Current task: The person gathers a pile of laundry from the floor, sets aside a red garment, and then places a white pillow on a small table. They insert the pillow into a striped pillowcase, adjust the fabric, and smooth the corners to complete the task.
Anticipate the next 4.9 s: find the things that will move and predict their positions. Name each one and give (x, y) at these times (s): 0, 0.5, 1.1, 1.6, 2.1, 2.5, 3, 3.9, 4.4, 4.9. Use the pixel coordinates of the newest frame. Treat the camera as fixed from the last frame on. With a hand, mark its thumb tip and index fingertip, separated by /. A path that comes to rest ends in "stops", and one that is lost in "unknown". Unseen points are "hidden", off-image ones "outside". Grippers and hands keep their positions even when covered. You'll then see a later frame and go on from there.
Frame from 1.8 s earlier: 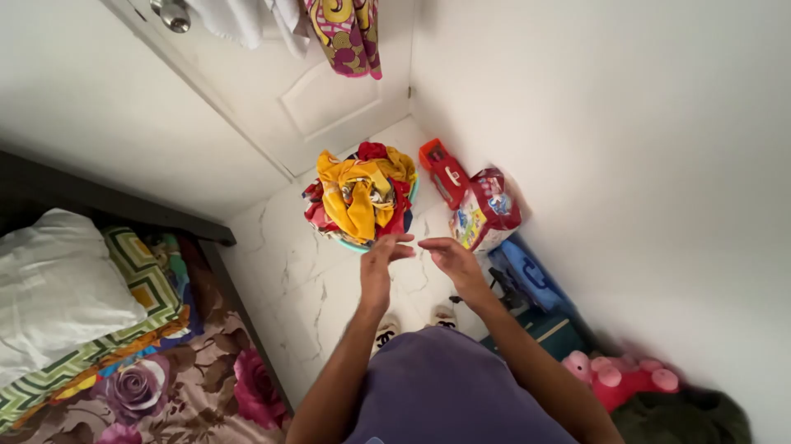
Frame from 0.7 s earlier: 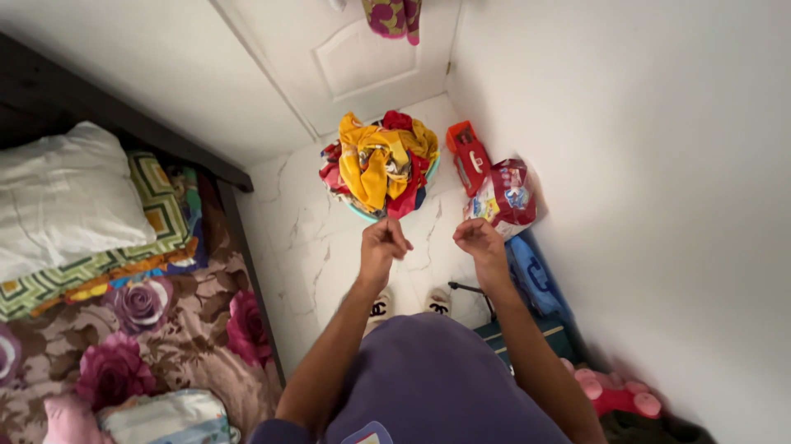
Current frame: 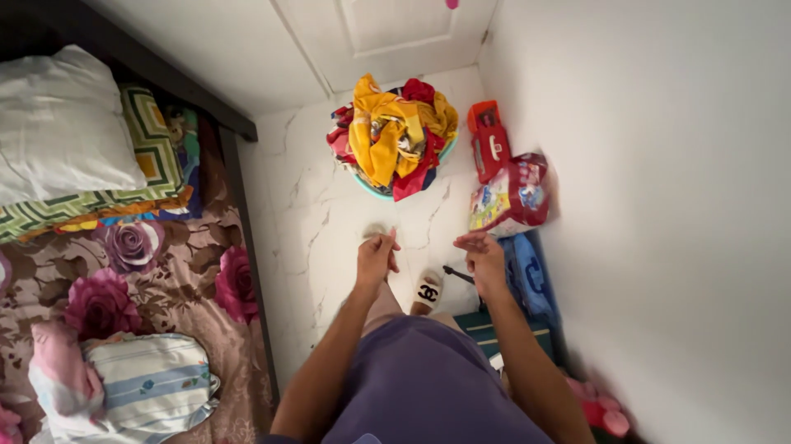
teal laundry basket with clothes: (392, 141) (392, 141) (395, 139) (399, 145) (317, 182) (263, 187) stops
yellow printed garment: (384, 131) (384, 131) (384, 131) (384, 131) (384, 131) (248, 207) (210, 234) (136, 283) stops
red cartoon-print garment: (415, 173) (415, 173) (415, 173) (415, 173) (415, 173) (415, 173) (415, 173) (274, 212) (240, 244) (115, 286)
yellow-orange striped pillowcase: hidden hidden hidden hidden hidden hidden hidden hidden (244, 212) (277, 239)
left hand: (392, 234)/(398, 249) (363, 192)/(367, 192) (350, 145)/(333, 138) (361, 154)/(350, 158) (277, 214)/(286, 206) (261, 242)/(252, 246) (237, 256)/(237, 251) (216, 272)/(217, 274) (248, 259)/(236, 253) (240, 268)/(229, 269)
right hand: (468, 257)/(466, 239) (420, 195)/(421, 188) (426, 159)/(447, 163) (429, 156)/(430, 160) (356, 179)/(368, 169) (273, 199)/(271, 177) (212, 235)/(215, 219) (259, 206)/(252, 182) (238, 235)/(236, 233) (282, 227)/(289, 213)

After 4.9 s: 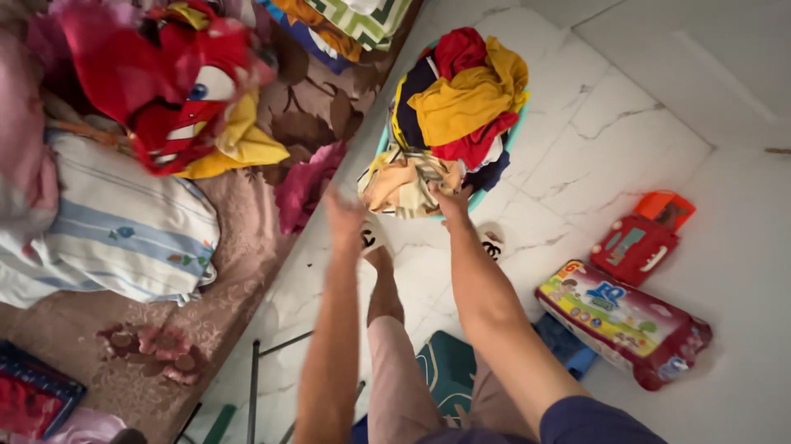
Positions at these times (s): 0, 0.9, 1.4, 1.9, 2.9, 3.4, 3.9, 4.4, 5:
yellow printed garment: (235, 142) (235, 142) (235, 142) hidden hidden (145, 136) outside (33, 322) (40, 313)
red cartoon-print garment: (167, 84) (163, 78) (163, 78) (163, 78) (163, 78) (159, 98) outside (25, 314) (28, 299)
yellow-orange striped pillowcase: (408, 185) (374, 165) (433, 119) (91, 142) (186, 129) (209, 164) (6, 332) (64, 378) (71, 386)
yellow-orange striped pillowcase: hidden (307, 209) (69, 207) (131, 213) (131, 213) (153, 104) outside (80, 383) (114, 374)
folded shirt stack with red top: (35, 395) (35, 395) (35, 395) (35, 395) (35, 395) (35, 395) (35, 395) (35, 395) (20, 382)
left hand: (352, 198)/(332, 179) (270, 234)/(282, 209) (82, 235)/(65, 206) (168, 239)/(165, 218) (165, 128)/(166, 147) (186, 148)/(186, 151) outside (81, 367)/(102, 372) (37, 402)/(73, 391)
right hand: (430, 182)/(448, 168) (423, 157)/(407, 146) (486, 109)/(450, 74) (204, 216)/(174, 182) (235, 75)/(275, 68) (223, 112)/(236, 135) (76, 239)/(91, 255) (39, 324)/(13, 316) (22, 344)/(66, 323)

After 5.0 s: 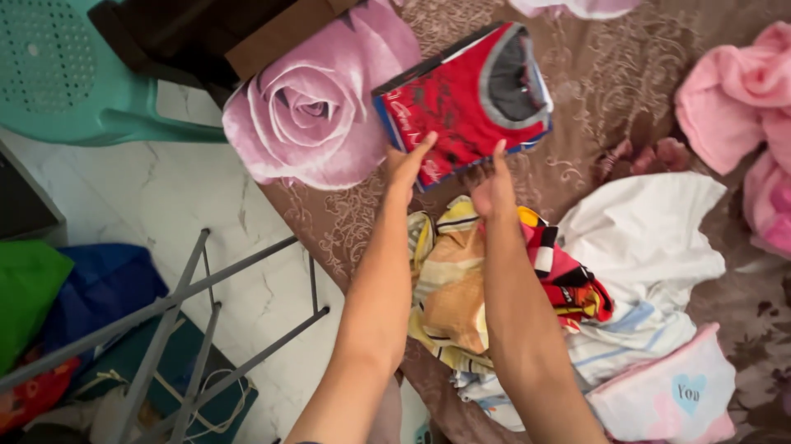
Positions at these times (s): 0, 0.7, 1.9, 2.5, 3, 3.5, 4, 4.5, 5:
folded shirt stack with red top: (463, 105) (390, 123) outside outside outside outside outside outside outside
gray ironing board: outside outside outside outside outside outside (158, 436) (114, 372) (18, 252)
left hand: (434, 139)/(409, 133) (353, 167)/(308, 117) outside outside outside outside outside outside outside
right hand: (505, 146)/(484, 149) (448, 137)/(438, 123) outside outside outside outside outside outside outside

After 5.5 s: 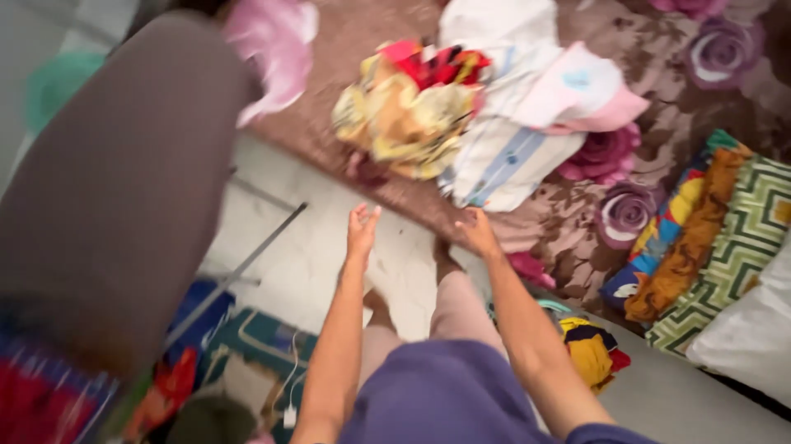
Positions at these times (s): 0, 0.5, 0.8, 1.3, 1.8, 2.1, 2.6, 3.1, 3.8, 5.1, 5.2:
yellow-orange striped pillowcase: (402, 121) (402, 121) (402, 121) (402, 121) (402, 121) (424, 135) (518, 119) (694, 150) (770, 227) (597, 184) (604, 183)
yellow-orange striped pillowcase: hidden (363, 109) (363, 109) (363, 109) (363, 109) (364, 105) (427, 63) (447, 61) stops
white, blue and pink linens: (525, 99) (525, 99) (521, 101) (595, 41) outside outside stops
white pillow with red logo: (751, 327) (751, 327) (751, 327) (751, 327) (751, 327) (751, 327) (751, 327) (751, 327) outside (545, 124) (555, 128)
left hand: (375, 210)/(363, 205) (497, 133)/(482, 109) (526, 88)/(499, 41) (570, 66)/(560, 50) (437, 27)/(412, 6) (396, 124)/(378, 119) (445, 81)/(439, 84) (613, 131)/(645, 68) (770, 179)/(750, 190) (490, 199)/(490, 196) (500, 201)/(499, 196)
right hand: (451, 216)/(463, 199) (566, 142)/(568, 155) (551, 147)/(561, 152) (578, 99)/(582, 98) outside (449, 132)/(458, 121) (606, 134)/(597, 134) (695, 194)/(683, 193) (763, 361)/(732, 351) (573, 209)/(571, 219) (577, 203)/(569, 206)

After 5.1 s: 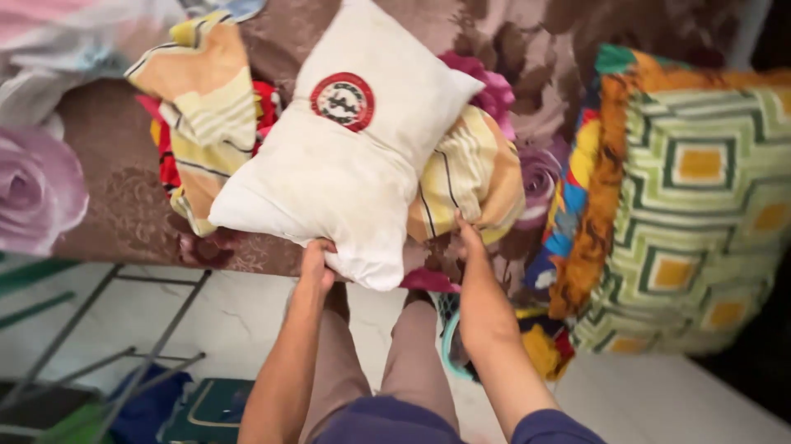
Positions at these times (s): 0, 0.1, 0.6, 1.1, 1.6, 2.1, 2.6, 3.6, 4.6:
yellow-orange striped pillowcase: (467, 175) (473, 172) (331, 231) (71, 341) outside outside outside stops
folded shirt stack with red top: hidden hidden hidden outside outside outside outside outside (222, 411)
white pillow with red logo: (346, 148) (352, 154) (366, 265) outside outside outside stops
left hand: (333, 246)/(334, 240) (341, 248)/(341, 240) (372, 299)/(373, 265) outside (94, 419)/(95, 394) outside outside outside (186, 409)/(187, 373)
right hand: (452, 210)/(462, 215) (455, 201)/(454, 201) (440, 213)/(431, 201) outside outside outside outside outside (237, 424)/(249, 384)

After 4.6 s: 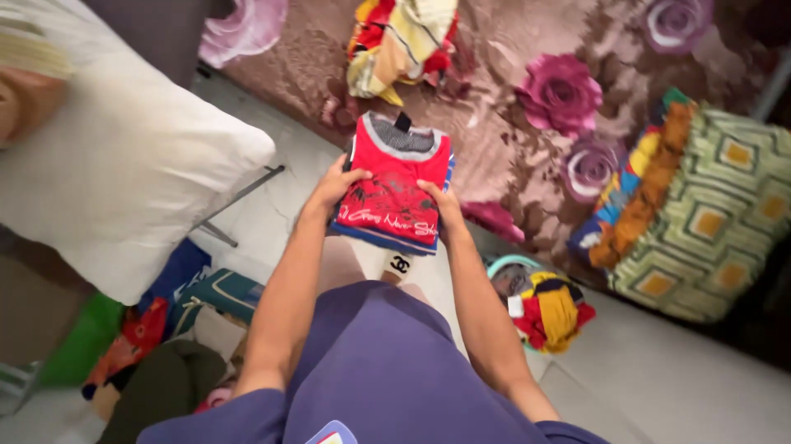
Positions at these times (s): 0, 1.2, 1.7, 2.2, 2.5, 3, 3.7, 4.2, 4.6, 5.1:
yellow-orange striped pillowcase: (27, 80) (27, 80) (27, 80) outside (2, 116) outside outside outside outside outside
folded shirt stack with red top: (395, 183) (289, 0) stops
left hand: (368, 171)/(365, 155) (308, 60)/(283, 44) (309, 39)/(296, 21) (34, 151)/outside (32, 214)/outside outside outside outside outside outside
right hand: (422, 181)/(424, 169) (323, 100)/(323, 100) (319, 90)/(314, 86) (111, 62)/(105, 34) (19, 58)/(16, 44) outside outside outside outside (6, 98)/outside

